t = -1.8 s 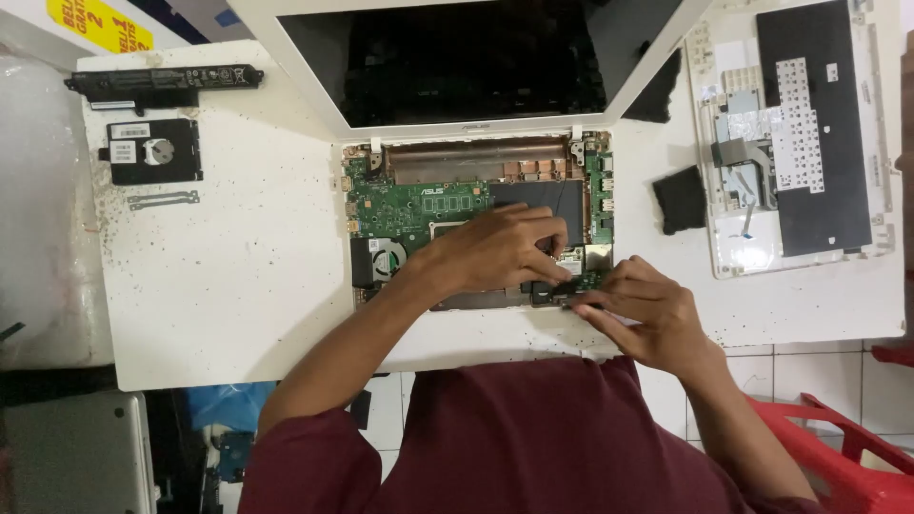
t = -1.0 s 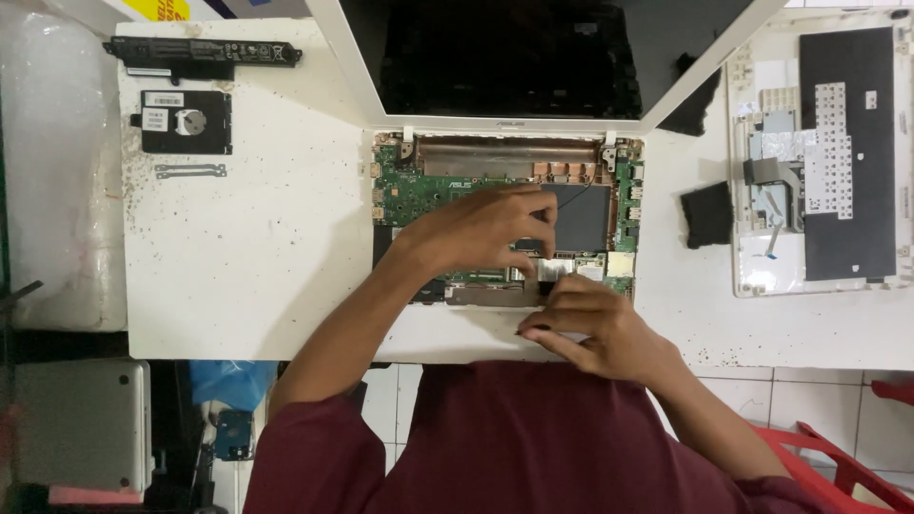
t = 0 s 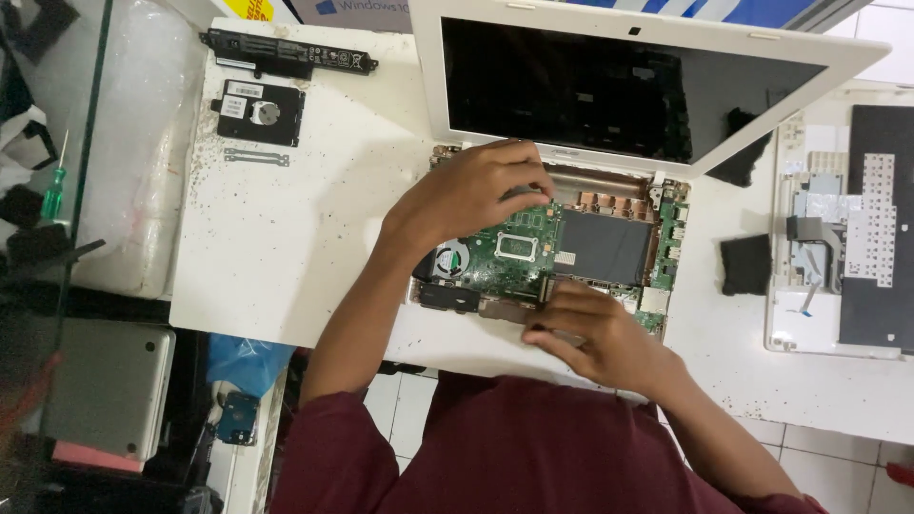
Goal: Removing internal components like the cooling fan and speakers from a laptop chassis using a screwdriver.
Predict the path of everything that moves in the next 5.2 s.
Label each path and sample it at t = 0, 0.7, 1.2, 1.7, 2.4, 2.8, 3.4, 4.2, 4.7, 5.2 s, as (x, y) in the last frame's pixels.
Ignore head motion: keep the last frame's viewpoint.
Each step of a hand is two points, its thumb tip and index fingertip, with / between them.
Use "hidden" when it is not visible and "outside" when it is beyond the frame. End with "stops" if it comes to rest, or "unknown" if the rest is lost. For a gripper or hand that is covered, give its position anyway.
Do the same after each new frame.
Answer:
left hand: (546, 205)/(542, 195) (435, 288)/(434, 285) (446, 295)/(441, 283) (447, 297)/(435, 289) (450, 305)/(439, 293) (450, 304)/(441, 292) (452, 306)/(447, 287) (454, 309)/(445, 297) (448, 308)/(435, 305) (446, 307)/(438, 288)
right hand: (522, 341)/(520, 335) (632, 311)/(651, 321) (547, 295)/(537, 295) (460, 278)/(463, 280) (447, 293)/(457, 286) (449, 291)/(453, 283) (460, 296)/(465, 287) (483, 287)/(484, 282) (457, 295)/(455, 291) (435, 288)/(445, 286)

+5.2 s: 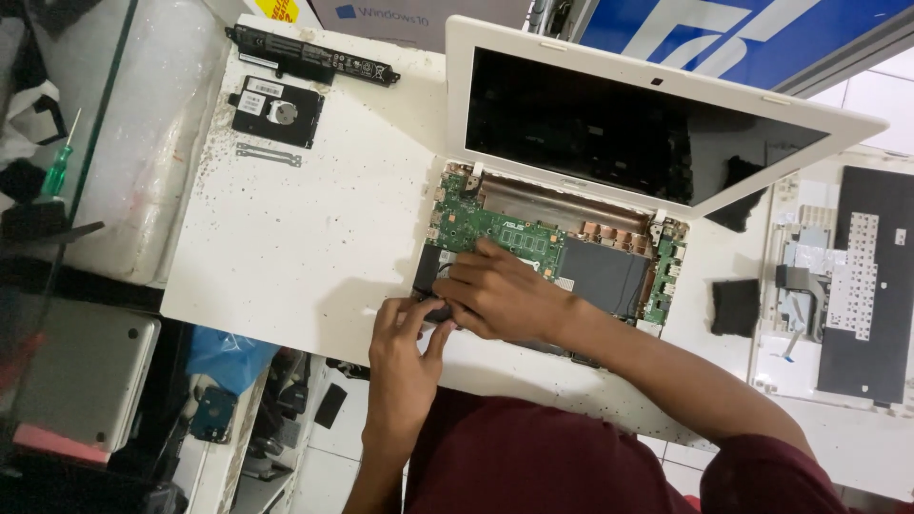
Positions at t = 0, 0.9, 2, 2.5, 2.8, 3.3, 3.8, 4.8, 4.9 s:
small oblong black speaker: (441, 313) (447, 310) (450, 314) (460, 319) (455, 321) (463, 318) (465, 318) (484, 324) (484, 325)
left hand: (450, 323)/(445, 304) (448, 321)/(424, 284) (436, 322)/(440, 303) (435, 325)/(441, 323) (444, 331)/(449, 302) (457, 335)/(464, 306) (477, 321)/(489, 309) (493, 326)/(503, 313) (495, 327)/(505, 314)
right hand: (443, 305)/(452, 303) (460, 271)/(450, 278) (505, 326)/(515, 330) (493, 321)/(498, 318) (493, 321)/(493, 317) (479, 334)/(480, 314) (490, 327)/(492, 313) (508, 328)/(507, 320) (509, 327)/(509, 321)

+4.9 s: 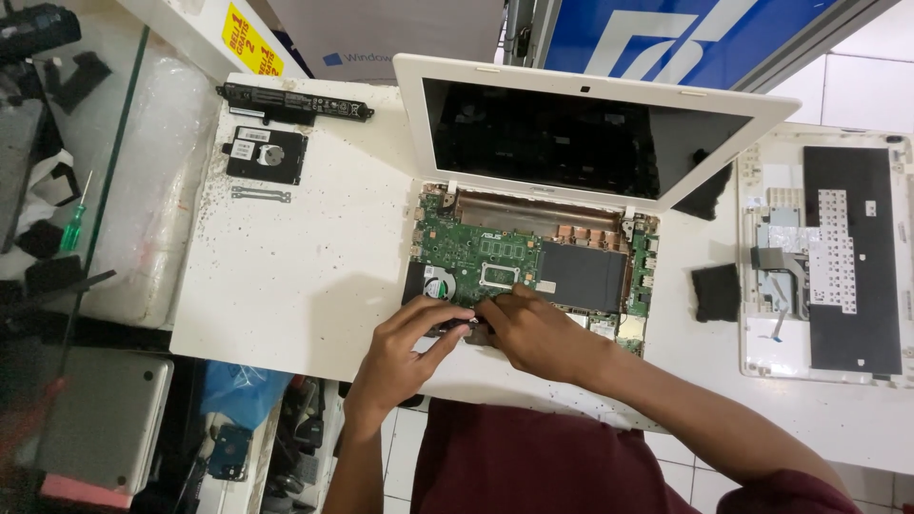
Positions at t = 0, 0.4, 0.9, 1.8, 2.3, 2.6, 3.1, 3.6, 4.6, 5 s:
small oblong black speaker: (454, 326) (452, 328) (456, 327) (458, 325) (460, 327) (463, 326) (465, 323) (474, 310) (474, 299) (473, 320)
left hand: (465, 326)/(473, 313) (466, 330)/(474, 316) (469, 330)/(473, 319) (473, 330)/(475, 315) (474, 332)/(476, 317) (476, 331)/(478, 316) (478, 331)/(480, 313) (478, 315)/(483, 298) (462, 280)/(469, 284) (470, 290)/(488, 313)
right hand: (488, 329)/(489, 324) (485, 339)/(495, 334) (499, 336)/(511, 332) (514, 330)/(524, 328) (524, 342)/(536, 338) (535, 341)/(551, 340) (537, 338)/(553, 340) (543, 337)/(558, 338) (566, 331)/(569, 307) (542, 318)/(546, 302)

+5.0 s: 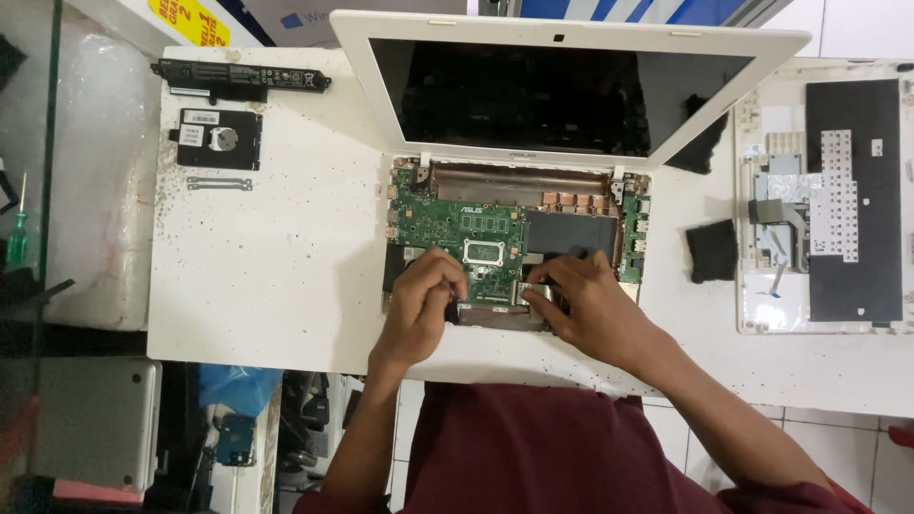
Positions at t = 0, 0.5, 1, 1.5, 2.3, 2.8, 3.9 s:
small oblong black speaker: (451, 308) (502, 293) hidden hidden hidden hidden (502, 295)
silver ribbon cable: (538, 294) (538, 294) (536, 287) (536, 289) (596, 298) (616, 310) (572, 299)
left hand: (446, 277)/(467, 300) (521, 296)/(511, 285) (520, 297)/(520, 273) (518, 292)/(523, 282) (528, 290)/(527, 282) (529, 290)/(531, 287) (567, 313)/(542, 309)
right hand: (526, 299)/(529, 281) (553, 270)/(540, 269) (548, 271)/(536, 270) (538, 287)/(550, 288) (586, 312)/(599, 310) (627, 333)/(628, 323) (587, 328)/(590, 317)

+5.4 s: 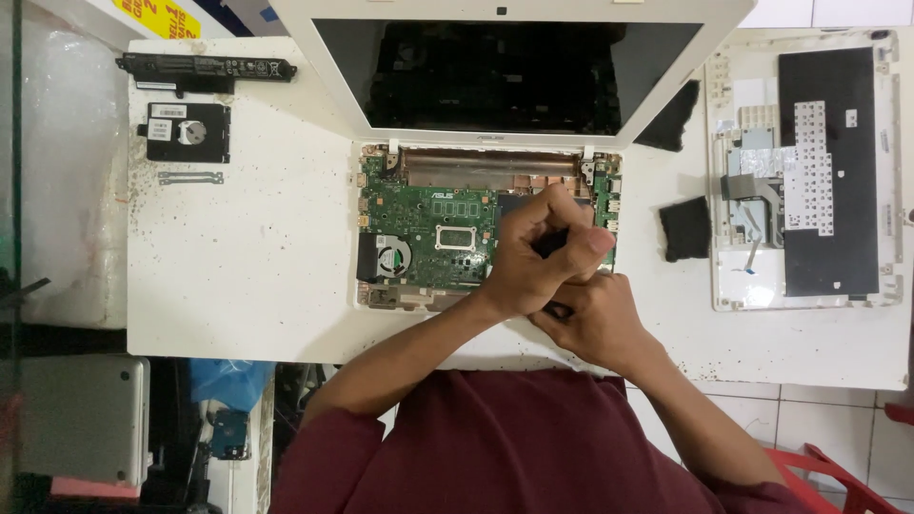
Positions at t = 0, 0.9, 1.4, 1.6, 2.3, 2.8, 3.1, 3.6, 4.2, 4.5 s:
small oblong black speaker: (550, 241) (568, 206) (547, 188) (538, 188) (562, 268) (549, 271) (538, 275) (500, 227) (483, 213) (463, 235)
L-shaped black speaker: (558, 308) (564, 301) (595, 301) (605, 305) (607, 307) (598, 313) (593, 329) (563, 252) (546, 236) (512, 278)
silver ribbon cable: hidden (524, 291) (558, 274) (515, 274) (515, 274) (515, 274) (515, 274) (515, 274) (515, 274) hidden
left hand: (601, 238)/(585, 242) (617, 208)/(604, 213) (597, 180)/(585, 190) (582, 180)/(572, 189) (584, 233)/(597, 234) (562, 329)/(601, 278) (558, 334)/(564, 310) (525, 266)/(527, 238) (507, 243)/(512, 215) (485, 283)/(498, 245)
right hand: (536, 301)/(569, 320) (530, 300)/(538, 297) (563, 292)/(565, 294) (575, 296)/(575, 299) (625, 286)/(628, 286) (581, 286)/(575, 297) (629, 323)/(594, 311) (583, 304)/(585, 297) (540, 310)/(533, 302) (551, 267)/(545, 261)

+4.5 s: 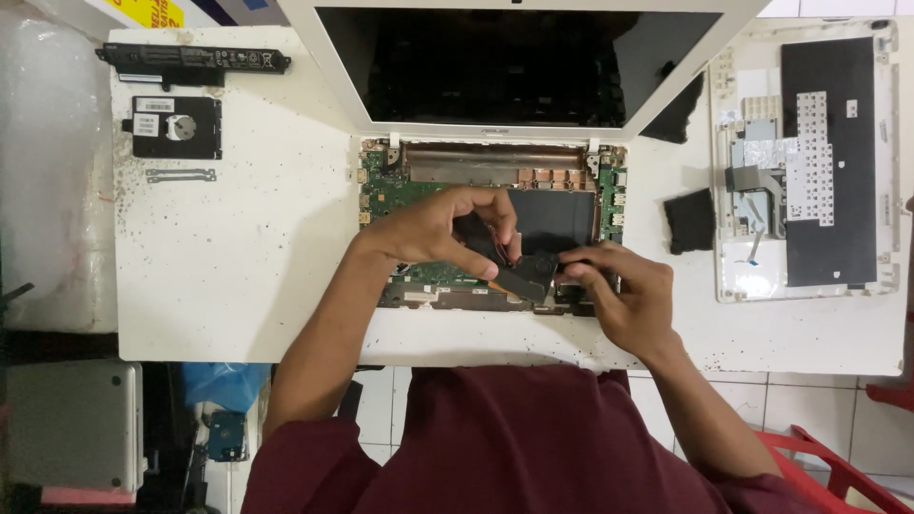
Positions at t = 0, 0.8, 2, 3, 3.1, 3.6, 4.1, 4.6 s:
small oblong black speaker: (477, 234) (460, 228) (555, 250) (568, 224) (566, 223) (568, 223) (568, 226) (567, 233)
L-shaped black speaker: (527, 277) (505, 277) (618, 298) (623, 266) (621, 266) (624, 272) (623, 274) (621, 281)
thin black pry tool: hidden hidden (680, 329) (505, 275) (503, 272) hidden hidden hidden
left hand: (500, 283)/(512, 244) (475, 275)/(488, 233) (582, 287)/(574, 255) (598, 255)/(590, 225) (597, 255)/(590, 225) (601, 256)/(593, 229) (603, 263)/(596, 232) (598, 269)/(592, 239)
right hand: (565, 265)/(558, 259) (521, 297)/(540, 285) (654, 373)/(670, 356) (512, 292)/(509, 286) (516, 288)/(507, 282) (512, 298)/(515, 290) (505, 306)/(507, 300) (508, 316)/(504, 313)

